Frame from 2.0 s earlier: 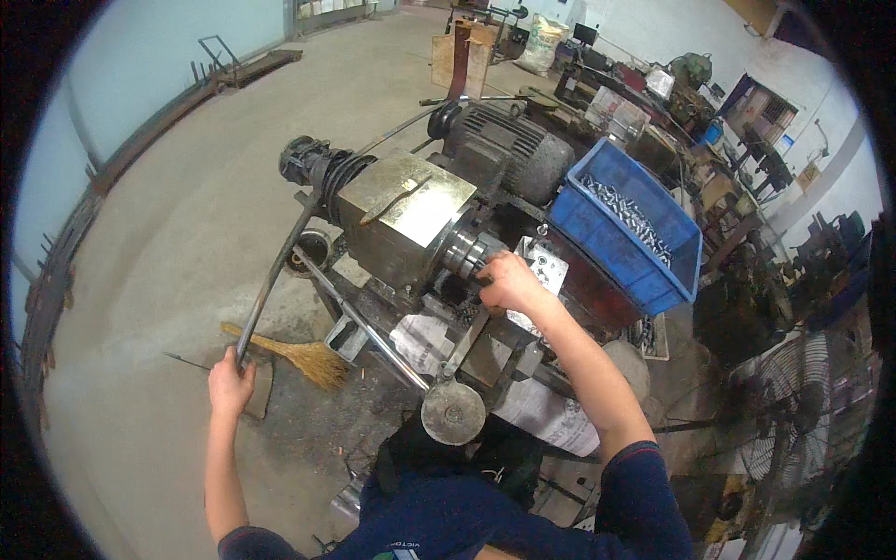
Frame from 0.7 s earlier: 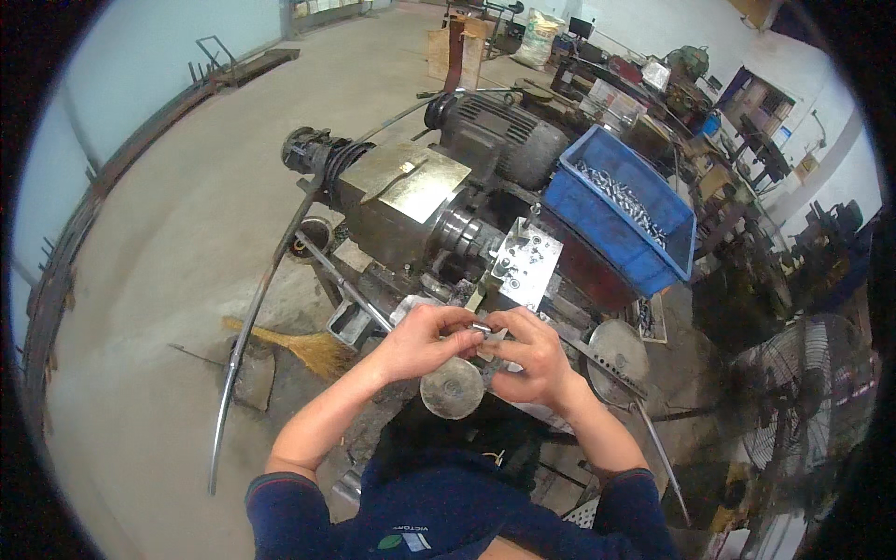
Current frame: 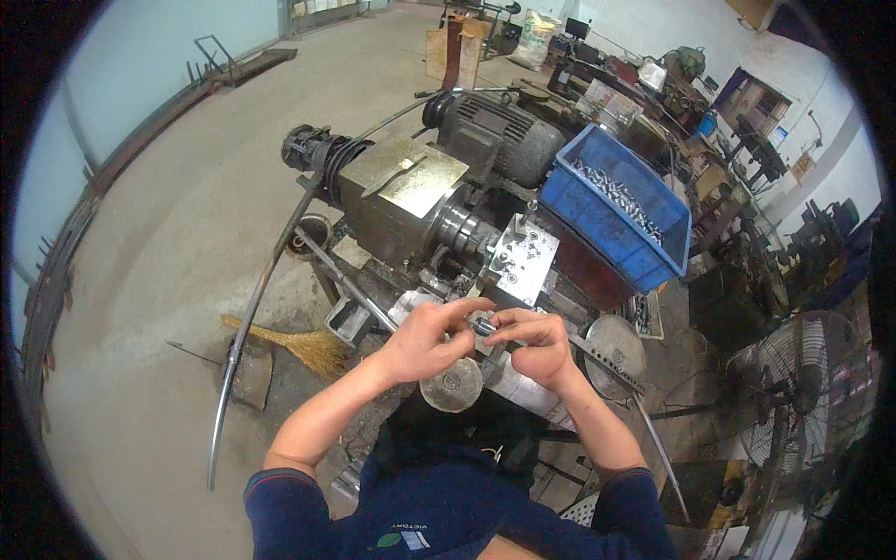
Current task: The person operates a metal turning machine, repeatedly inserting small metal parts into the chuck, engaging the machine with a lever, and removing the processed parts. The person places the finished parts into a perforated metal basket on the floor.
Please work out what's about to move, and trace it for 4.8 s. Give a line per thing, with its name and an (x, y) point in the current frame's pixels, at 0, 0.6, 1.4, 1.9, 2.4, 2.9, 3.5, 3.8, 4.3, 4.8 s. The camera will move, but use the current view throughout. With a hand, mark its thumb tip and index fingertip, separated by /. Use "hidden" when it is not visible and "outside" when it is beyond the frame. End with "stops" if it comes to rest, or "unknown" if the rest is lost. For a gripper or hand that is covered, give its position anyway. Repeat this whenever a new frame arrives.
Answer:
long bent steel lever: (248, 316) (248, 316) (259, 269) (236, 244) (242, 254) stops
steel lever with large disc hub: (662, 455) (662, 455) (662, 455) (662, 455) (675, 456) (603, 468) (588, 463) (643, 440) (672, 446) (672, 446)
small metal part: (483, 326) (491, 251) (482, 240) stops
left hand: (467, 334)/(486, 306) (316, 364)/(312, 357) (229, 333)/(221, 329) (241, 274)/(237, 264) (323, 312)/(324, 301) (324, 258)/(322, 271) (329, 260)/(328, 275) (338, 263)/(334, 276) (336, 320)/(322, 313) (339, 330)/(324, 319)
right hand: (524, 360)/(489, 341) (499, 273)/(490, 251) (483, 267)/(479, 251) (513, 280)/(511, 255) (646, 423)/(658, 407) (587, 511)/(592, 507) (560, 513)/(565, 505) (647, 470)/(664, 460) (586, 467)/(602, 453) (598, 435)/(605, 421)

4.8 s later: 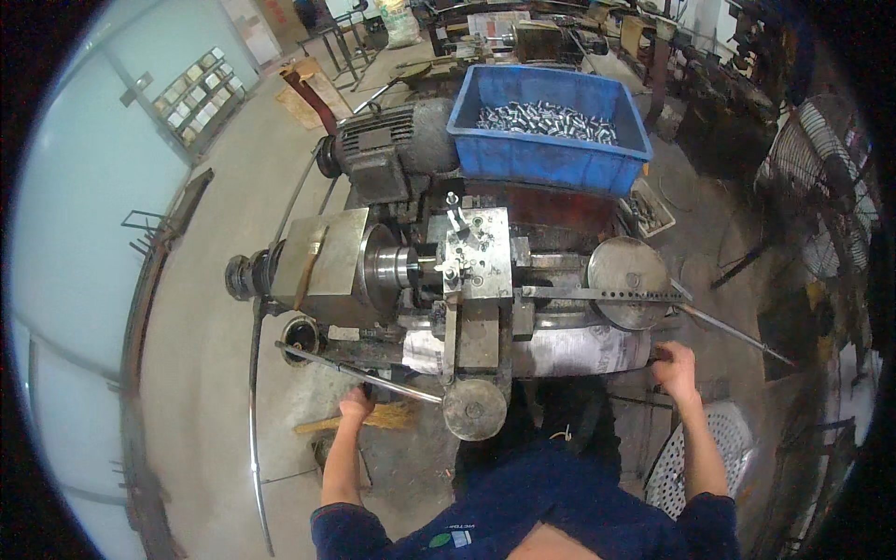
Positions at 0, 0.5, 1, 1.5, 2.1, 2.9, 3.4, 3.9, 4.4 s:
long bent steel lever: (252, 398) (252, 398) (276, 389) (297, 393) (297, 393) (297, 393) (297, 393) (297, 393) (279, 408)
small metal part: (427, 265) (420, 266) (446, 232) hidden hidden hidden hidden hidden hidden
small metal part: hidden hidden hidden hidden hidden (682, 452) (517, 381) (449, 312) (421, 266)
left hand: (379, 395)/(363, 393) (256, 405)/(250, 404) (304, 438)/(286, 441) (370, 389)/(361, 370) (392, 350)/(388, 346) (407, 365)/(403, 353) (512, 373)/(514, 389) (412, 377)/(400, 345) (310, 464)/(297, 466)
right hand: (657, 364)/(658, 346) (444, 283)/(437, 270) (453, 250)/(446, 232) (581, 311)/(568, 284) (668, 493)/(674, 489) (670, 463)/(675, 452) (541, 417)/(519, 392) (484, 339)/(467, 325) (437, 283)/(426, 272)

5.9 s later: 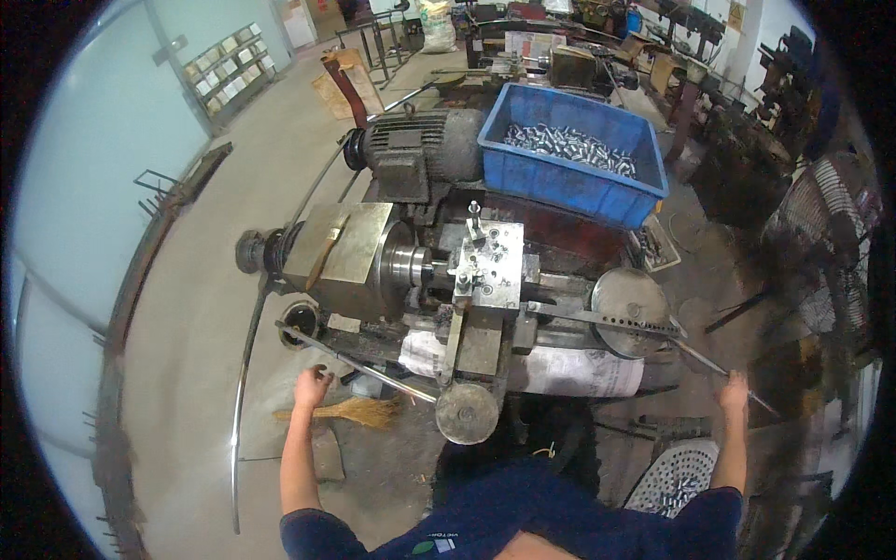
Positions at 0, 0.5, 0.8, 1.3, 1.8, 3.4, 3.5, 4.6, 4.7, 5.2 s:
long bent steel lever: (242, 371) (242, 371) (242, 371) (242, 371) (242, 371) (249, 393) (252, 388) (301, 354) stops
steel lever with large disc hub: (722, 372) (652, 422) (640, 420) (714, 369) (728, 364) stops
left hand: (333, 374)/(326, 367) (321, 341)/(329, 351) (321, 340)/(326, 353) (330, 343)/(335, 350) (364, 384)/(349, 384) (249, 422)/(242, 427) (263, 425)/(253, 430) (402, 365)/(404, 354) (409, 344)/(410, 337) (409, 358)/(410, 347)
right hand: (720, 390)/(732, 373) (643, 466)/(647, 461) (623, 471)/(626, 461) (714, 382)/(728, 362) (647, 418)/(659, 395) (430, 290)/(435, 279) (431, 289)/(435, 278) (687, 398)/(692, 380) (689, 454)/(695, 444) (663, 486)/(670, 486)

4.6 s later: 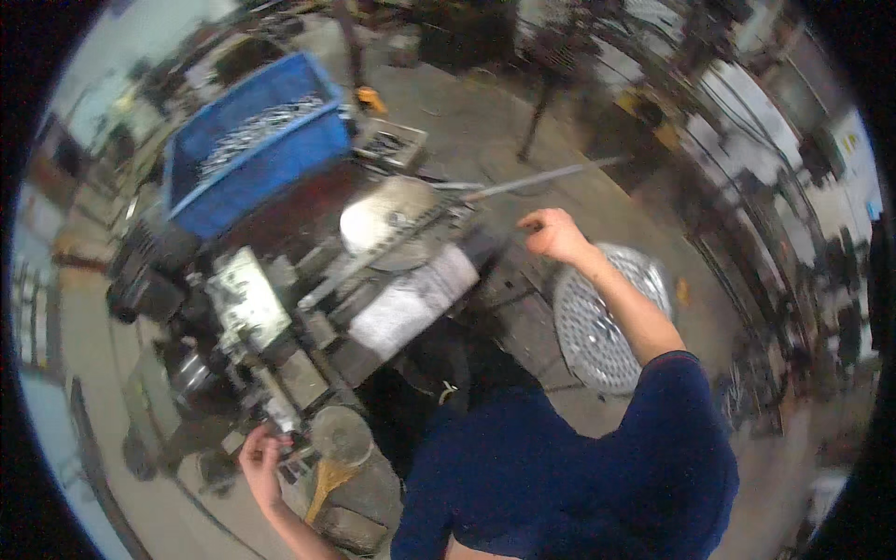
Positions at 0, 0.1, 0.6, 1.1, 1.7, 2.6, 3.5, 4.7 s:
long bent steel lever: (210, 515) (210, 515) (210, 515) (210, 515) (210, 515) (243, 544) (227, 546) (227, 546)
steel lever with large disc hub: (543, 176) (543, 176) (543, 176) (543, 176) (543, 176) (543, 176) (543, 176) (522, 284)
steel tool block carriage: (251, 298) (251, 298) (251, 298) (251, 298) (251, 298) (251, 298) (251, 298) (222, 322)
small metal part: hidden hidden hidden (475, 298) (292, 417) (220, 355) (209, 350) (209, 350)
left hand: (273, 440)/(269, 428) (267, 416)/(265, 409) (282, 423)/(276, 413) (286, 407)/(276, 393) (310, 401)/(323, 405) outside (247, 533)/(239, 535) (229, 468)/(244, 470)
right hand: (531, 241)/(522, 222) (584, 279)/(582, 266) (593, 315)/(599, 309) (500, 324)/(483, 306) (349, 410)/(320, 408) (243, 348)/(234, 343) (259, 341)/(239, 334) (561, 321)/(564, 312)

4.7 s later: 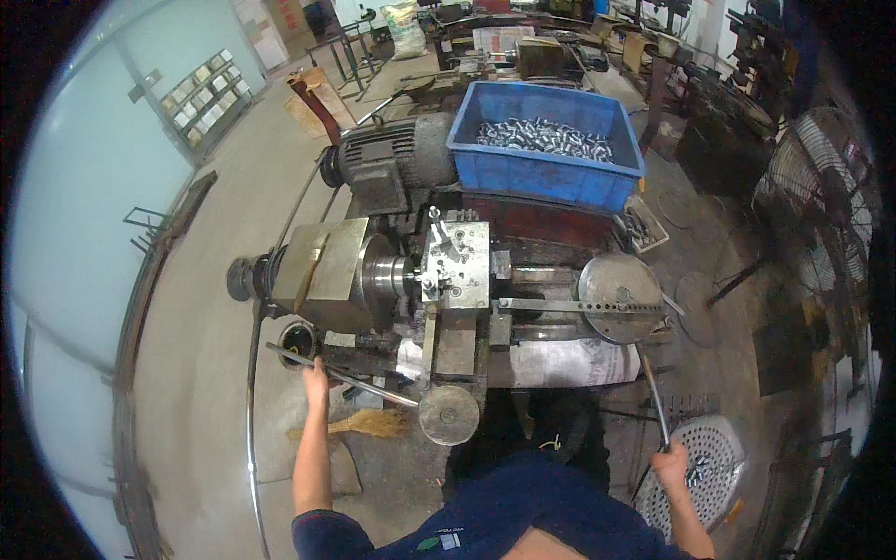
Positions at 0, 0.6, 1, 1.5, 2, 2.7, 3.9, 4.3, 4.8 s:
long bent steel lever: (251, 399) (251, 399) (251, 399) (251, 399) (251, 399) (253, 389) (282, 405) (274, 385) (271, 373)
steel lever with large disc hub: (657, 406) (647, 403) (724, 345) stops
left hand: (318, 353)/(327, 364) (317, 355)/(326, 370) (324, 357)/(334, 364) (373, 392)/(367, 394) (367, 403)/(356, 390) (249, 425)/(254, 438) (298, 438)/(286, 447) (300, 422)/(284, 419) (404, 368)/(401, 359)
right hand: (656, 455)/(664, 450) (646, 458)/(654, 447) (710, 354)/(728, 328) (648, 411)/(653, 395) (643, 355)/(643, 333) (417, 301)/(419, 286) (435, 280)/(442, 271) (536, 193)/(526, 154) (706, 379)/(709, 363)

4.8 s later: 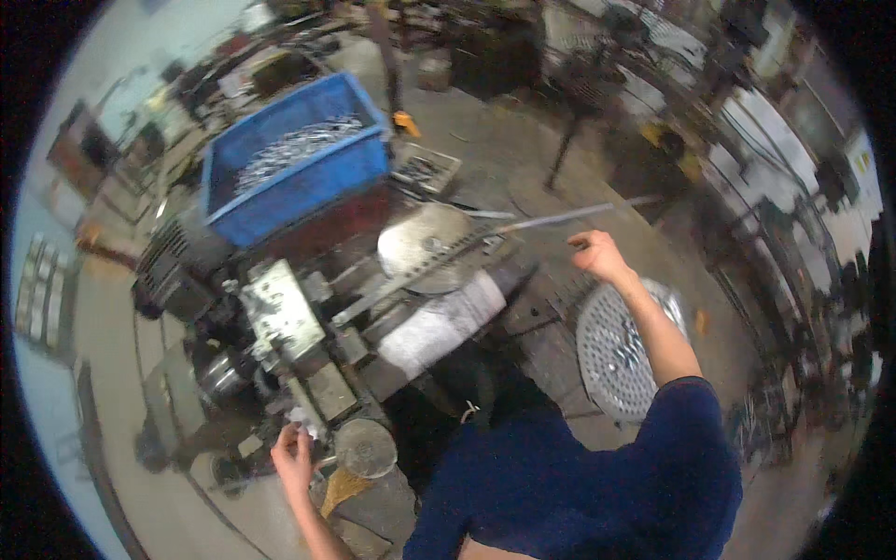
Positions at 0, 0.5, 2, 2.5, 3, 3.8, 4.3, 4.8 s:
long bent steel lever: (224, 521) (224, 521) (224, 521) (242, 530) (220, 541) (221, 548) stops
steel lever with large disc hub: (577, 214) (577, 214) (577, 214) (577, 214) (577, 214) (585, 215) (564, 244) (528, 321)
left hand: (304, 437)/(296, 430) (297, 431)/(294, 432) (246, 518)/(231, 516) outside outside (297, 482)/(287, 479) (242, 484)/(256, 485) (249, 468)/(261, 470)
right hand: (575, 260)/(570, 244) (619, 327)/(627, 325) (279, 355)/(272, 347) (276, 356)/(268, 349) (278, 359)/(264, 351) (543, 229)/(535, 209) (588, 256)/(590, 250) (556, 369)/(554, 362)

